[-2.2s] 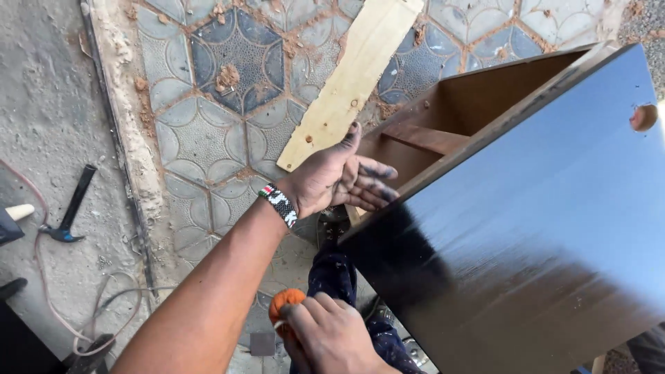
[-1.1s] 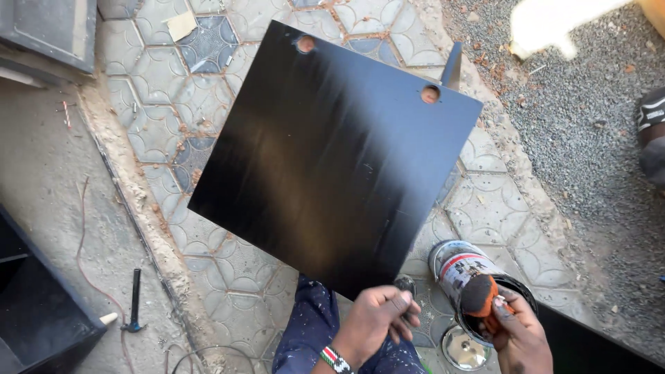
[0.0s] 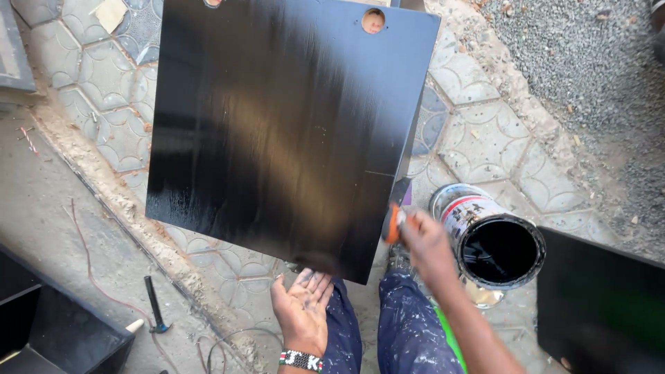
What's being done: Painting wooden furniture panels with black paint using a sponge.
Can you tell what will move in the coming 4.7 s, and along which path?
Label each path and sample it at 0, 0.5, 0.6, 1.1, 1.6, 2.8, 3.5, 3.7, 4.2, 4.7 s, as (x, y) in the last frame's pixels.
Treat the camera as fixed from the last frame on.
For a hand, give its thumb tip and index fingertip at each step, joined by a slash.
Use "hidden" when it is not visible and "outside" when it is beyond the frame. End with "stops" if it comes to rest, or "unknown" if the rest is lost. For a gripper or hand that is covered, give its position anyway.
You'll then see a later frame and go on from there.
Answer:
orange paint-stained sponge: (394, 223) (390, 308) (388, 305) (391, 315) (345, 259) (251, 272) (376, 336) (369, 328) (353, 322) (421, 338)
glossy black panel with two hinge holes: (289, 133) (289, 133) (289, 133) (289, 133) (289, 133) (289, 133) (365, 172) (352, 166) (357, 166) (315, 159)
left hand: (279, 276)/(316, 261) (252, 269)/(284, 265) (220, 256)/(249, 250) (148, 143)/(185, 151) (190, 122)/(209, 142) (194, 145)/(215, 145) (382, 28)/(365, 18) (397, 28)/(371, 23) (384, 16)/(347, 31) (298, 171)/(292, 169)
right hand: (404, 223)/(403, 230) (398, 313)/(395, 300) (394, 314)/(394, 302) (404, 322)/(407, 317) (352, 265)/(346, 270) (255, 284)/(261, 266) (369, 329)/(370, 323) (358, 326)/(360, 319) (346, 318)/(345, 306) (417, 358)/(441, 344)

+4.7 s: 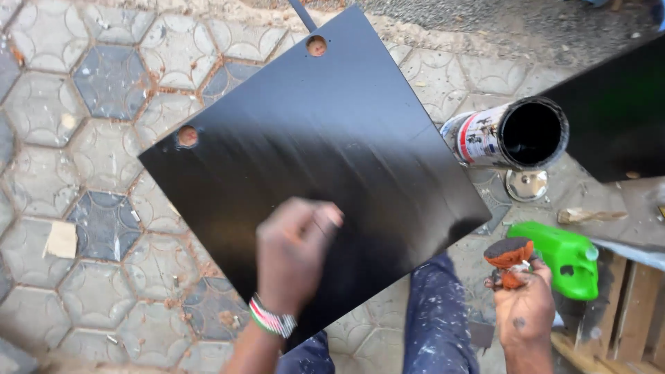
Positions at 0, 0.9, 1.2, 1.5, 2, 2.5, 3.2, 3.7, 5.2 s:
orange paint-stained sponge: (509, 258) (524, 173) (504, 161) (508, 164) (509, 171) (508, 178) (494, 174) (393, 141) (386, 166)
glossy black panel with two hinge holes: (317, 182) (317, 182) (317, 182) (317, 182) (317, 182) (317, 182) (317, 182) (314, 242) (315, 248)
left hand: (337, 216)/(330, 219) (543, 240)/(532, 227) (528, 226)/(503, 214) (527, 209)/(499, 200) (521, 206)/(498, 194) (517, 205)/(496, 193) (512, 229)/(502, 215) (470, 283)/(457, 265) (442, 287)/(441, 268)
right hand: (521, 274)/(526, 249) (533, 181)/(529, 164) (514, 166)/(512, 164) (511, 167)/(514, 167) (521, 159)/(512, 166) (515, 167)/(510, 172) (501, 162)/(481, 165) (399, 141)/(397, 149) (388, 161)/(381, 156)

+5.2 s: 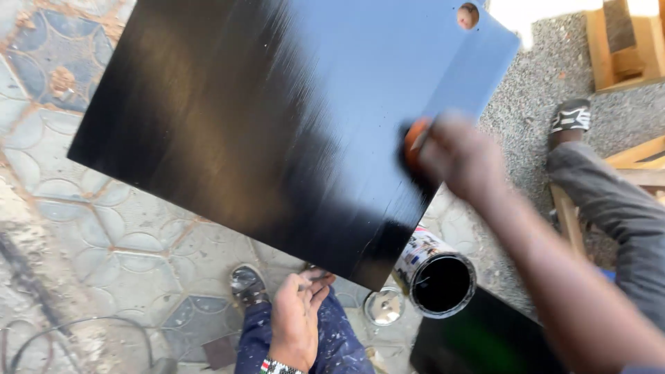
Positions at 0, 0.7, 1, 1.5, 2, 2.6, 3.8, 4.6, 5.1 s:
orange paint-stained sponge: (418, 144) (438, 279) (424, 272) (419, 277) (415, 285) (431, 287) (418, 94) (425, 76) (433, 1)
glossy black panel with two hinge holes: (296, 102) (335, 136) (335, 136) (335, 136) (335, 136) (335, 136) (270, 121) (280, 118) (293, 103)
left hand: (302, 281)/(319, 269) (389, 328)/(395, 324) (409, 312)/(410, 322) (402, 298)/(401, 286) (406, 284)/(397, 271) (407, 279)/(399, 268) (240, 269)/(270, 256) (232, 277)/(263, 257) (274, 253)/(324, 247)
right hand: (424, 144)/(428, 133) (444, 286)/(445, 277) (426, 271)/(427, 275) (435, 276)/(426, 275) (424, 284)/(422, 282) (442, 279)/(441, 283) (429, 95)/(421, 92) (433, 69)/(437, 66) (435, 2)/outside

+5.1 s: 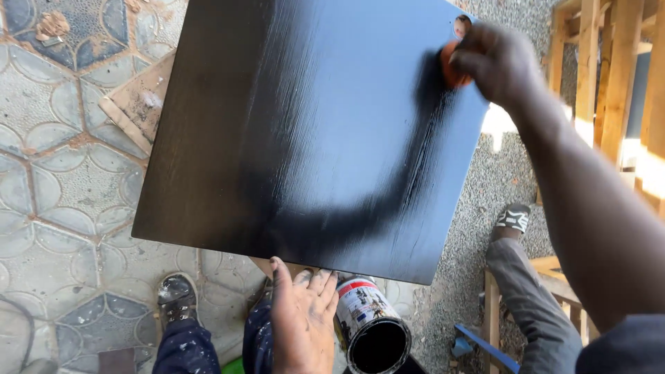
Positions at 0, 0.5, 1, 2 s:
orange paint-stained sponge: (452, 64) (404, 200) (398, 141) (375, 269)
glossy black panel with two hinge holes: (312, 123) (301, 141) (316, 136) (377, 75)
left hand: (268, 268)/(311, 270) (294, 283)/(328, 293) (312, 275)/(341, 277) (274, 58)/(285, 77)
right hand: (454, 65)/(458, 62) (417, 215)/(423, 214) (401, 139)/(403, 128) (384, 290)/(396, 273)

